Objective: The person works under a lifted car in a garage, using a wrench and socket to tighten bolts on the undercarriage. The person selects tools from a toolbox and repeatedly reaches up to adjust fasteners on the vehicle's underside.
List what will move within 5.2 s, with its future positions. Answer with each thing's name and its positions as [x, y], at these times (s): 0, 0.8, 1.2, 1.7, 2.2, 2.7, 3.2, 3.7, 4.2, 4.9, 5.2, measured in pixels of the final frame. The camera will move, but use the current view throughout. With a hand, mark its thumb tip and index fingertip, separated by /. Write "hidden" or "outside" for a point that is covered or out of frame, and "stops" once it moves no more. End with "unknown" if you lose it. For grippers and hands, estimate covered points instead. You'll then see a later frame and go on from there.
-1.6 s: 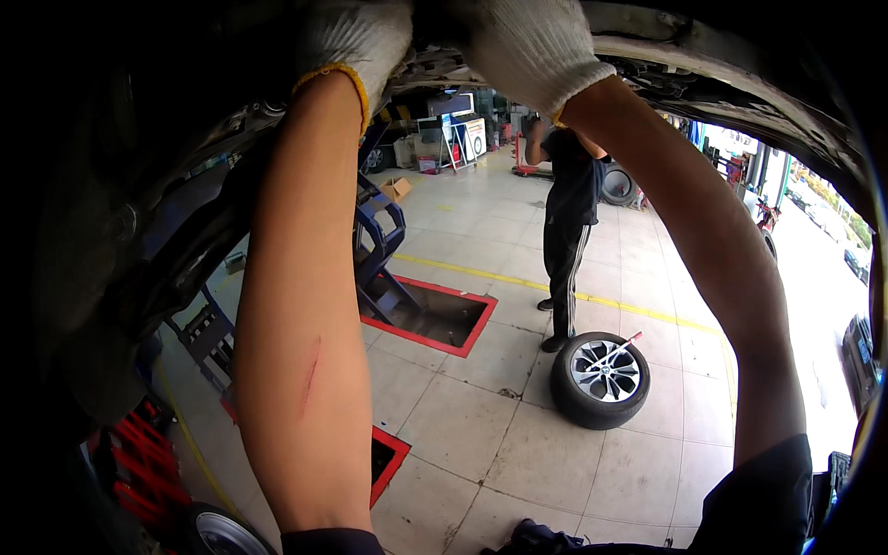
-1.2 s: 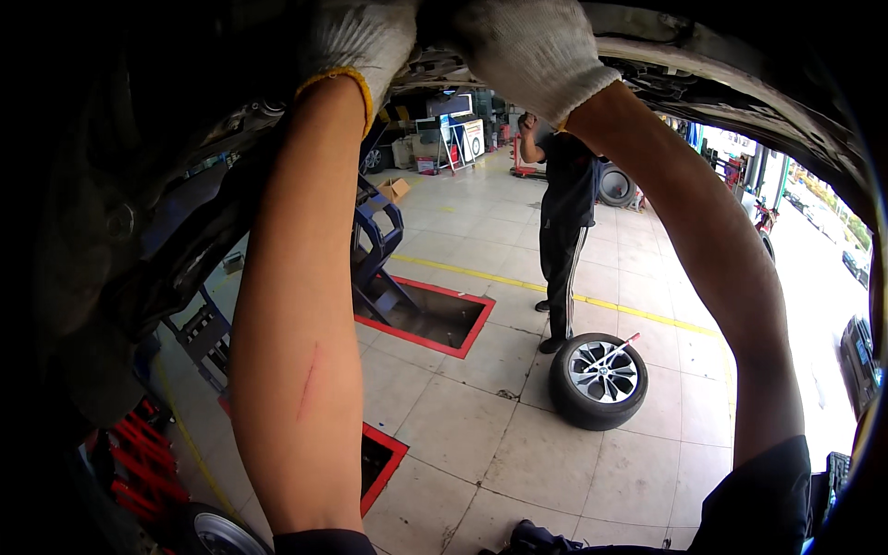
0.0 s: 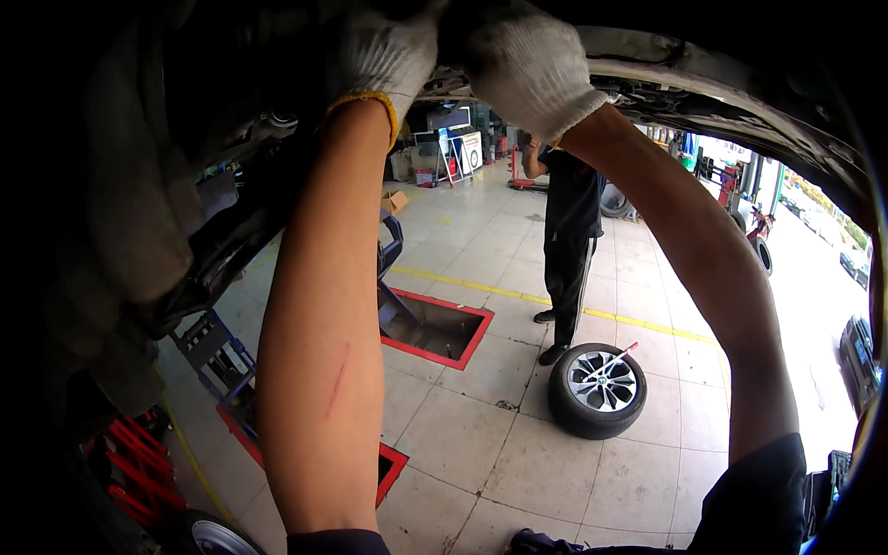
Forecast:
left hand: [435, 17]/[402, 28] [406, 18]/[411, 16] [425, 7]/[416, 6] [415, 21]/[426, 16] [431, 32]/[417, 37] [436, 22]/[402, 30] [431, 26]/[406, 39] [422, 26]/[401, 35] [427, 22]/[409, 33] stops
right hand: [470, 63]/[465, 47] [468, 49]/[478, 39] [477, 48]/[480, 36] [480, 53]/[479, 41] [482, 54]/[485, 51] [466, 58]/[466, 46] [464, 66]/[461, 51] [452, 61]/[453, 42] [451, 62]/[453, 42] [460, 64]/[459, 43] [463, 63]/[459, 51]

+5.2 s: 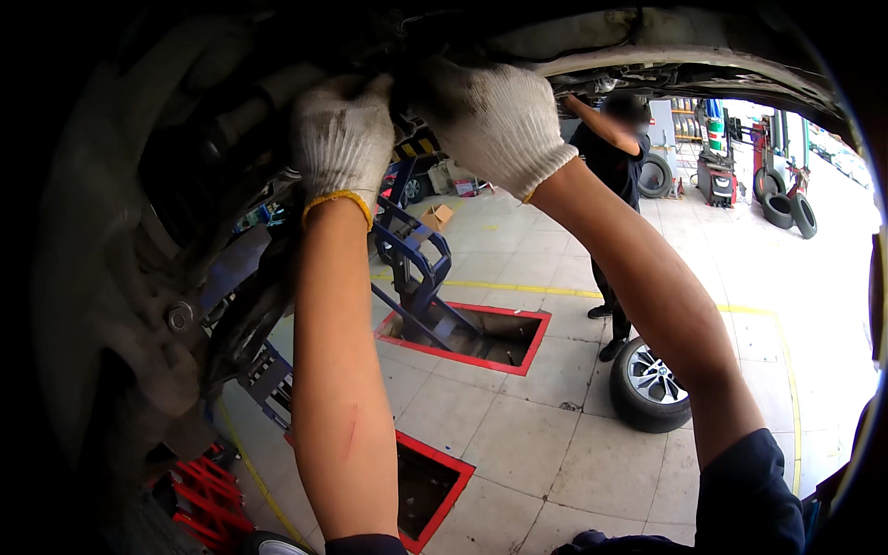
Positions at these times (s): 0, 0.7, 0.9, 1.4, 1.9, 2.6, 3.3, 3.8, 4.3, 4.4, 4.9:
left hand: [388, 74]/[377, 83] [382, 77]/[372, 86] [384, 79]/[374, 88] [382, 82]/[372, 93] [377, 86]/[363, 89] [379, 68]/[353, 94] [364, 59]/[350, 83] [385, 59]/[375, 95] [506, 403]/[481, 392] [561, 507]/[543, 507] outside
right hand: [431, 101]/[427, 88] [425, 102]/[422, 77] [426, 102]/[423, 81] [425, 99]/[417, 84] [424, 94]/[421, 84] [419, 98]/[418, 79] [414, 99]/[421, 79] [481, 153]/[496, 135] outside outside unknown

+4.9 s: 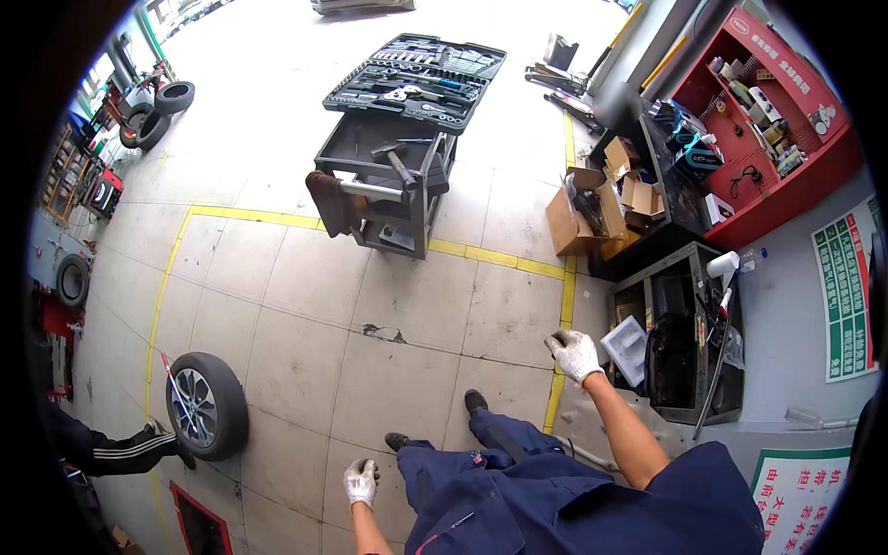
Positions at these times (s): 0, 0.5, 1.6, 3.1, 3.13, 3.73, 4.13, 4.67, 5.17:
chrome ratchet wrench: [441, 111] [441, 111] [446, 108] [356, 149] [355, 170] [310, 439] outside hidden hidden
deep metal socket: hidden hidden [373, 63] [339, 159] [334, 184] [319, 452] outside hidden hidden
left hand: [371, 463]/[372, 462] [380, 394]/[381, 402] [371, 63]/[365, 64] [324, 167]/[320, 169] [323, 188]/[318, 190] [309, 453]/[306, 449] outside unknown
right hand: [548, 340]/[553, 340] [480, 139]/[484, 137] [461, 107]/[464, 116] [365, 156]/[362, 161] [366, 175]/[361, 179] [320, 448]/[306, 431] outside unknown

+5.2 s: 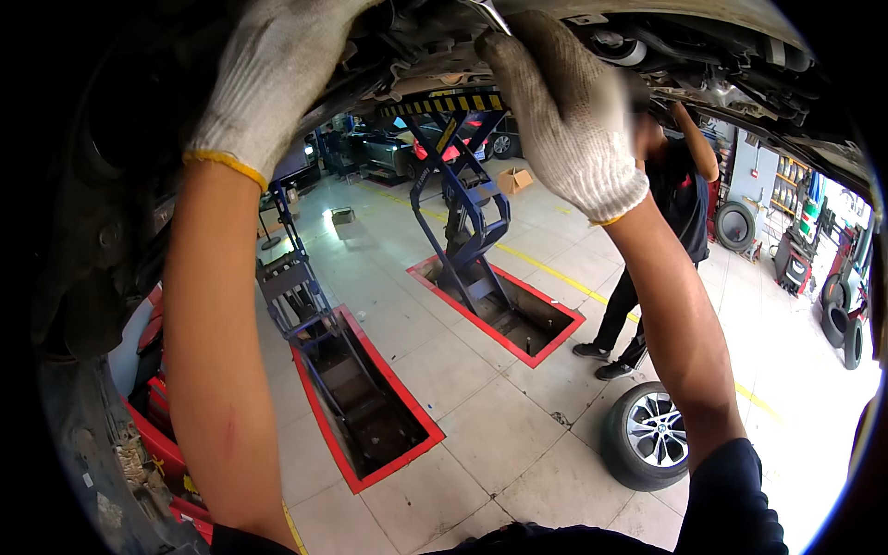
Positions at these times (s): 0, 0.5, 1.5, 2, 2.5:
chrome ratchet wrench: [495, 19] [446, 42] hidden hidden hidden
left hand: outside outside [402, 15]/outside unknown
right hand: [505, 44]/[496, 39] [441, 81]/[453, 82] [434, 53]/[442, 69] unknown

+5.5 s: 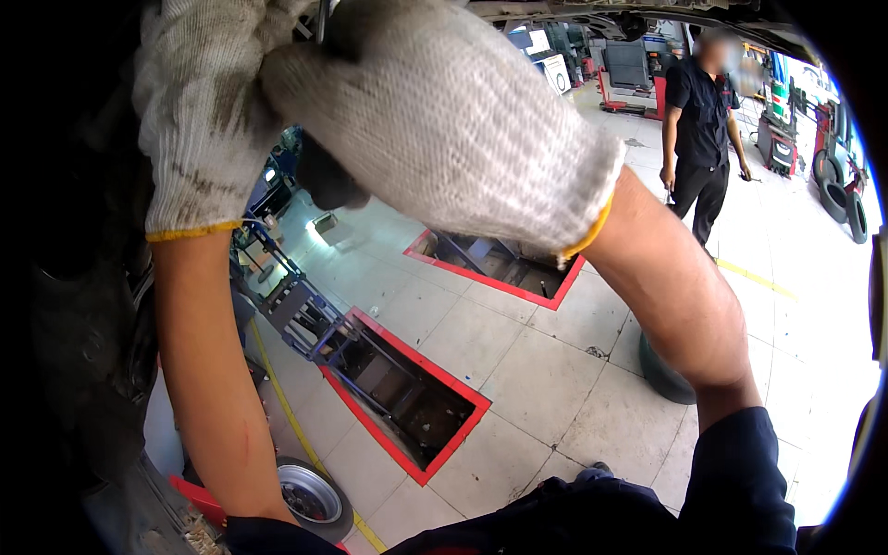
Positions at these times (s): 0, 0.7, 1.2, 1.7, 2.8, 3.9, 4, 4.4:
chrome ratchet wrench: [323, 19] hidden hidden hidden outside [356, 6] [330, 23] [348, 0]
right hand: [327, 78]/[341, 39] [373, 18]/outside unknown

